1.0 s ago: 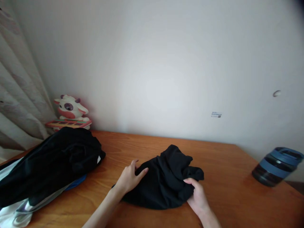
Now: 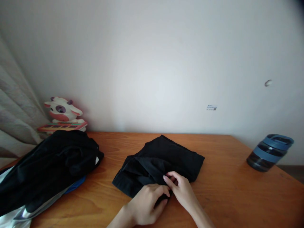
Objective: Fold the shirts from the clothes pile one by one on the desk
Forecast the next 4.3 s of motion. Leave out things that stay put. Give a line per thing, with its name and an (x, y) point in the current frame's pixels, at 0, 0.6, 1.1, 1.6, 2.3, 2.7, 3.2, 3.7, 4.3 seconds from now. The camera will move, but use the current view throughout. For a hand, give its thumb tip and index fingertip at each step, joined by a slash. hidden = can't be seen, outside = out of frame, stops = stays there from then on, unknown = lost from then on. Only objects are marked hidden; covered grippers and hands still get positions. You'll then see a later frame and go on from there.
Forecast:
black T-shirt with patterned chest band: (159, 167) (178, 175) (176, 146) (170, 171) (165, 174) (153, 167) (158, 172) (158, 181) (156, 182)
left hand: (164, 200)/(170, 198) (154, 183)/(155, 178) (126, 153)/(127, 155) (142, 159)/(142, 160) (148, 169)/(149, 169) (114, 157)/(118, 163) (131, 170)/(129, 171) (135, 162)/(133, 162) (144, 169)/(138, 168)
right hand: (165, 175)/(165, 175) (193, 171)/(191, 155) (203, 137)/(202, 141) (180, 164)/(186, 162) (170, 164)/(174, 157) (186, 157)/(191, 152) (189, 161)/(189, 158) (183, 167)/(183, 161) (176, 167)/(181, 158)

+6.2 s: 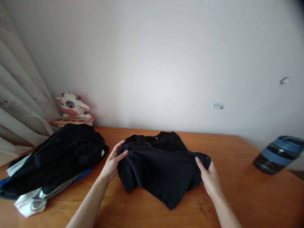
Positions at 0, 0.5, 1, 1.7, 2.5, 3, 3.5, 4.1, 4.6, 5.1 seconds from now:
black T-shirt with patterned chest band: (161, 166) (161, 166) (161, 160) (162, 166) (160, 186) (161, 193) (164, 192) (158, 175) (160, 176) (162, 178)
left hand: (128, 151)/(124, 141) (126, 174)/(130, 149) (132, 158)/(131, 148) (115, 159)/(114, 155) (94, 183)/(96, 187) (82, 211)/(85, 206) (120, 191)/(120, 181) (138, 147)/(131, 142) (136, 143)/(134, 144) (125, 153)/(122, 157)
right hand: (196, 157)/(198, 154) (193, 186)/(193, 183) (191, 169)/(190, 159) (211, 168)/(214, 167) (226, 210)/(218, 199) unknown

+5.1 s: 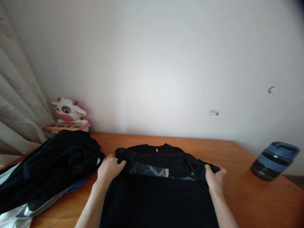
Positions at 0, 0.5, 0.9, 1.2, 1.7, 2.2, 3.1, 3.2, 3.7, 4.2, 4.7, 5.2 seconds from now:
black T-shirt with patterned chest band: (161, 187) (160, 190) (161, 195) (159, 197) (160, 193) (159, 196) (159, 187) (159, 184) (157, 187) (158, 192) (159, 189) (160, 189)
left hand: (122, 161)/(118, 166) (130, 164)/(132, 162) (126, 162)/(123, 171) (135, 163)/(130, 157) (128, 151)/(129, 148) (130, 157)/(122, 177) unknown
right hand: (207, 164)/(213, 162) (189, 165)/(189, 163) (210, 167)/(206, 164) (182, 167)/(185, 162) (190, 161)/(189, 157) (188, 163)/(195, 183) (188, 162)/(187, 154) (184, 162)/(185, 151) (187, 168)/(188, 165) (187, 178)/(189, 171) (197, 162)/(202, 161) (218, 158)/(218, 159)

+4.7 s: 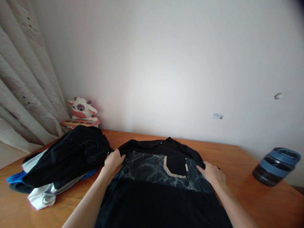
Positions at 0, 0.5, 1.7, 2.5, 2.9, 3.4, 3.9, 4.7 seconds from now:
black T-shirt with patterned chest band: (161, 184) (162, 184) (161, 188) (160, 187) (159, 190) (159, 193) (162, 183) (162, 184)
left hand: (124, 154)/(118, 151) (121, 155)/(117, 152) (140, 160)/(135, 166) (138, 147)/(139, 150) (142, 151)/(138, 150) (135, 163)/(127, 173) (143, 153)/(143, 152) (128, 156)/(129, 154)
right hand: (198, 163)/(204, 162) (219, 159)/(219, 161) (186, 167)/(187, 173) (186, 165)/(188, 168) (178, 166)/(179, 161) (187, 177)/(187, 176) (174, 160)/(175, 153) (184, 168)/(186, 160)

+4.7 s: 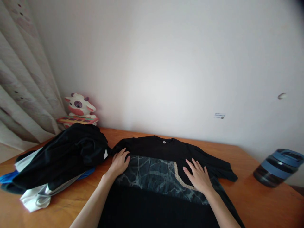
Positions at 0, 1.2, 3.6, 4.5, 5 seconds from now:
black T-shirt with patterned chest band: (161, 184) (172, 184) (178, 175) (176, 179) (175, 180)
left hand: (127, 155)/(128, 152) (163, 183)/(162, 181) (152, 145)/(158, 141) (144, 138)/(145, 136) (140, 139)/(141, 138)
right hand: (184, 168)/(186, 160) (161, 160)/(163, 161) (166, 159)/(167, 156) (157, 159)/(163, 151) (151, 166)/(152, 154)

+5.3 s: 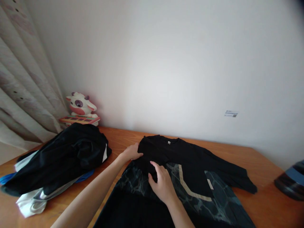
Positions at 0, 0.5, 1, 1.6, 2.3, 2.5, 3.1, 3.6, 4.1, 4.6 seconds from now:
black T-shirt with patterned chest band: (180, 189) (174, 196) (177, 192) (177, 192) (177, 192) (177, 192) (177, 192) (177, 192) (170, 190) (169, 189)
left hand: (142, 152)/(139, 147) (136, 171)/(135, 158) (126, 170)/(138, 161) (154, 152)/(148, 144) (157, 154)/(154, 147) (157, 158)/(155, 152) (147, 165)/(148, 157) (161, 164)/(159, 155) stops
right hand: (152, 174)/(150, 161) (149, 165)/(148, 159) (145, 178)/(145, 167) (145, 183)/(144, 170) (154, 172)/(159, 164) (158, 173)/(160, 164) (148, 176)/(153, 165) (216, 173)/(219, 174) (231, 170)/(239, 174) (231, 158)/(230, 155)

